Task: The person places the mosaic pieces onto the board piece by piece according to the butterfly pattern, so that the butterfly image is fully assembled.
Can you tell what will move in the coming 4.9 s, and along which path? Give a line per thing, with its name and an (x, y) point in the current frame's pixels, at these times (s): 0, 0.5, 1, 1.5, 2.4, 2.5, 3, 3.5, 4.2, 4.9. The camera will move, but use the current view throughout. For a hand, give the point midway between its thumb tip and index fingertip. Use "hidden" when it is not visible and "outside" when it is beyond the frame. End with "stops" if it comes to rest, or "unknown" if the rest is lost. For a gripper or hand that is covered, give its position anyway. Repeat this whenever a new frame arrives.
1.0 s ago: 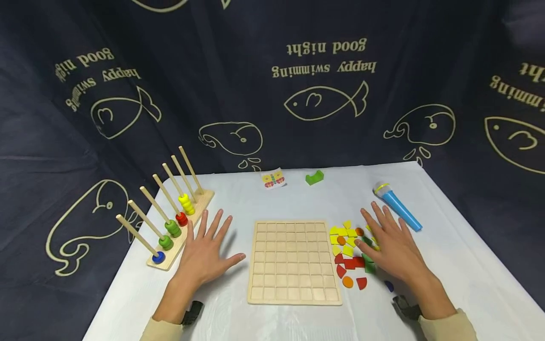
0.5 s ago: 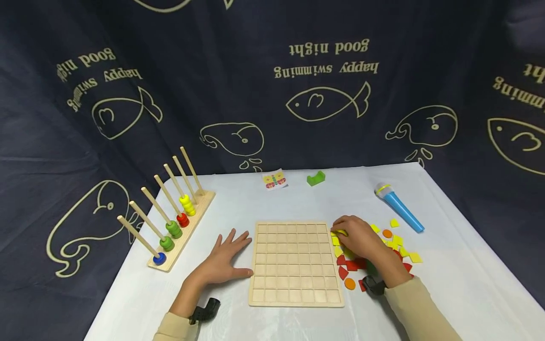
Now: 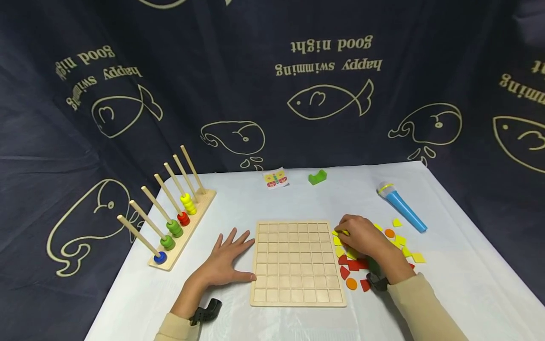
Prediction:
yellow rounded mosaic piece: (341, 232) (337, 230) (329, 226) (308, 228) (265, 237) stops
right hand: (339, 235) (338, 231) (332, 227) (309, 229) (268, 238) (266, 239) (264, 238) (275, 235) (324, 231) (340, 244)

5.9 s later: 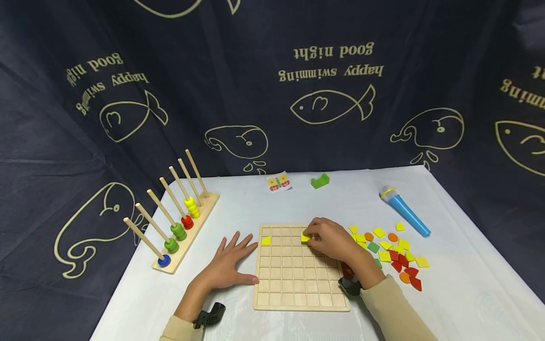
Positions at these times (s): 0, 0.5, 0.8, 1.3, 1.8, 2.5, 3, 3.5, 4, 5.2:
yellow square mosaic piece: (305, 238) (283, 239) (276, 241) stops
yellow wedge mosaic piece: (353, 228) (353, 228) (353, 228) (353, 228) (353, 228) (353, 229) (348, 228) (331, 225) (301, 235) (285, 240)
right hand: (307, 241) (285, 240) (278, 242) (279, 242) (316, 228) (354, 228) (348, 229) (330, 227) (299, 237) (289, 239)

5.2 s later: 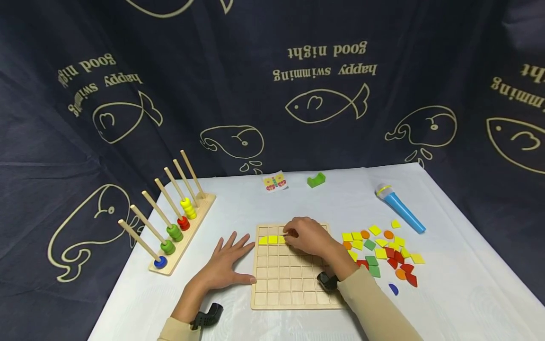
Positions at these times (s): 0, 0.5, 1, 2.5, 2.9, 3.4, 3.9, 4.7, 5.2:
orange round mosaic piece: (364, 234) (365, 234) (365, 233) (304, 234) (295, 238) stops
right hand: (286, 238) (327, 228) (359, 234) (303, 236) (293, 241) (298, 241) (325, 235) (344, 250) (343, 253)

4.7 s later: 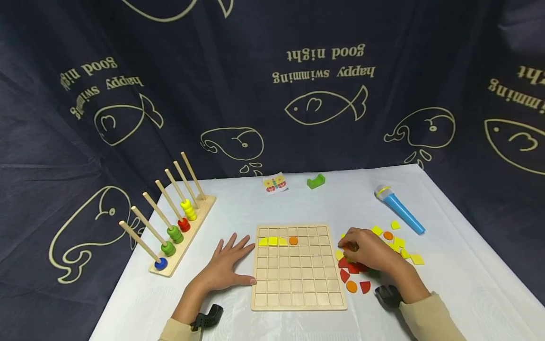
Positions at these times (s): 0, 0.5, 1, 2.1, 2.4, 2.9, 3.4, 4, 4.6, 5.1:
yellow wedge mosaic piece: (339, 255) (339, 253) (340, 251) (305, 240) stops
yellow square mosaic piece: (356, 236) (356, 236) (356, 236) (356, 236) (356, 236) hidden hidden (356, 235) (338, 236) (318, 240)
right hand: (343, 251) (343, 254) (343, 254) (309, 244) (306, 244) (316, 243) (351, 238) (357, 237) (338, 239) (319, 241)

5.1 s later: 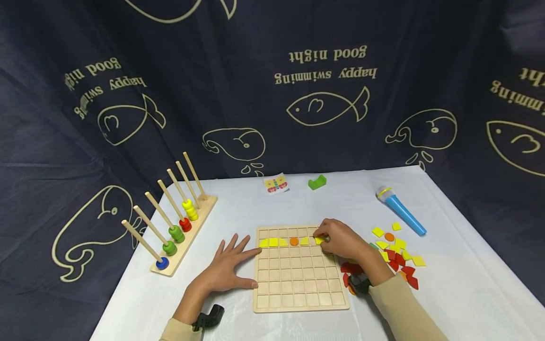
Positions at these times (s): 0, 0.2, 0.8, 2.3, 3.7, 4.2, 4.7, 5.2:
yellow rounded mosaic piece: (396, 226) (396, 226) (396, 226) (397, 230) (352, 230) (325, 238) stops
right hand: (320, 242) (317, 243) (320, 238) (397, 235) (351, 233) (324, 241) (326, 240) (357, 231)

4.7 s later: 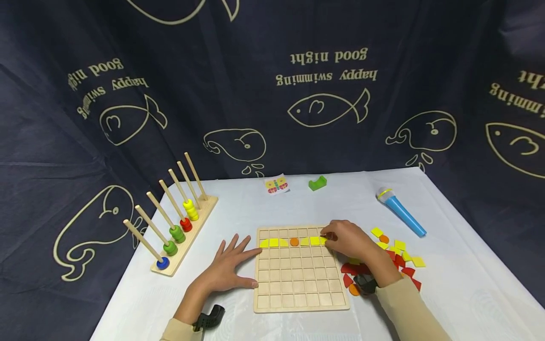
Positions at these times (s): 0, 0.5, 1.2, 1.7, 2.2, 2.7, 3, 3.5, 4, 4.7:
yellow square mosaic piece: (359, 248) (359, 248) (359, 247) (353, 243) (333, 243) (308, 244) (293, 248) (272, 252) (263, 254) (264, 253)
right hand: (326, 241) (357, 232) (359, 251) (353, 247) (332, 247) (309, 247) (294, 251) (274, 254) (264, 255) (291, 247)

